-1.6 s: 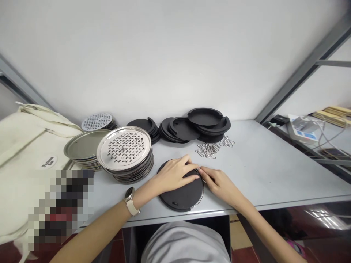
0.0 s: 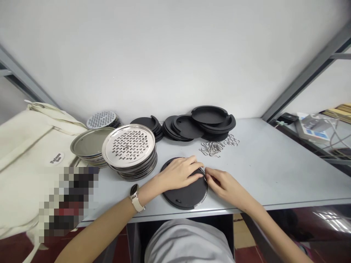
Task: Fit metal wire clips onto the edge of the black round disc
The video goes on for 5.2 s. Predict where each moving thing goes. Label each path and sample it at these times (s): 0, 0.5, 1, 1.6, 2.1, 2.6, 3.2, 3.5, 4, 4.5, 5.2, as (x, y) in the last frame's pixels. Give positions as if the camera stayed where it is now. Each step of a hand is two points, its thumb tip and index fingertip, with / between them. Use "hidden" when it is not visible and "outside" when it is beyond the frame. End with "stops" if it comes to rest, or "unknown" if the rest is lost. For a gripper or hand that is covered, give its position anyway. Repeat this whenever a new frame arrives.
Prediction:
left hand: (202, 175)/(204, 167) (203, 175)/(203, 169) (202, 175)/(204, 169) (202, 176)/(204, 169) (202, 177)/(212, 160) (202, 177)/(209, 161) (203, 177)/(206, 165) (203, 177)/(206, 165) (203, 178)/(207, 164) stops

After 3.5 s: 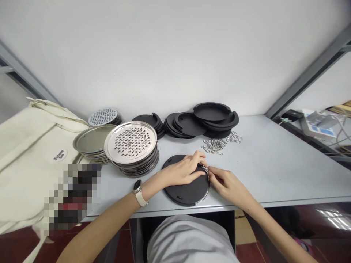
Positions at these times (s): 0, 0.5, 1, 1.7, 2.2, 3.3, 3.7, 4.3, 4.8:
left hand: (206, 174)/(208, 161) (205, 174)/(209, 161) (204, 174)/(210, 160) (204, 175)/(212, 161) (209, 178)/(212, 168) (203, 175)/(199, 170) stops
right hand: (208, 173)/(213, 183) (209, 173)/(216, 183) (208, 170)/(213, 182) (207, 173)/(215, 182) (208, 171)/(212, 175) (213, 162)/(210, 162) (205, 163)/(205, 167) (210, 168)/(207, 169) (208, 169)/(203, 165)

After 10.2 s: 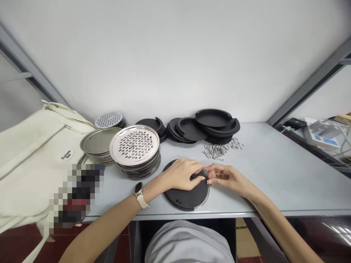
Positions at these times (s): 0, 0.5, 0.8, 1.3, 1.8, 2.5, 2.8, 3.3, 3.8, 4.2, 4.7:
left hand: (203, 177)/(198, 175) (203, 178)/(199, 175) (204, 178)/(198, 175) (204, 178)/(199, 175) (204, 179)/(199, 175) (204, 179)/(197, 175) (204, 178)/(197, 174) (204, 178)/(199, 174) (204, 178)/(205, 164) stops
right hand: (208, 181)/(204, 173) (209, 181)/(205, 172) (209, 181)/(204, 173) (209, 181)/(204, 172) (209, 180)/(202, 171) (211, 181)/(205, 173) (209, 181)/(207, 173) (209, 182)/(206, 174) (208, 182)/(210, 179) (208, 180)/(206, 175) (206, 182)/(205, 175)

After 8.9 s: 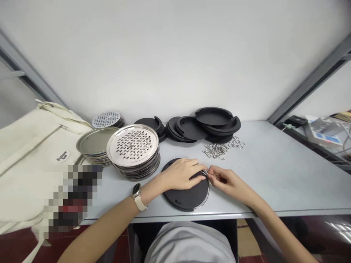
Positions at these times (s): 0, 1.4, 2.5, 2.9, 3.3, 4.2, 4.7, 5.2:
left hand: (204, 178)/(207, 171) (205, 178)/(205, 174) (204, 178)/(207, 173) (204, 178)/(208, 174) (204, 179)/(216, 159) (204, 178)/(214, 164) (204, 178)/(214, 166) (206, 179)/(213, 172)

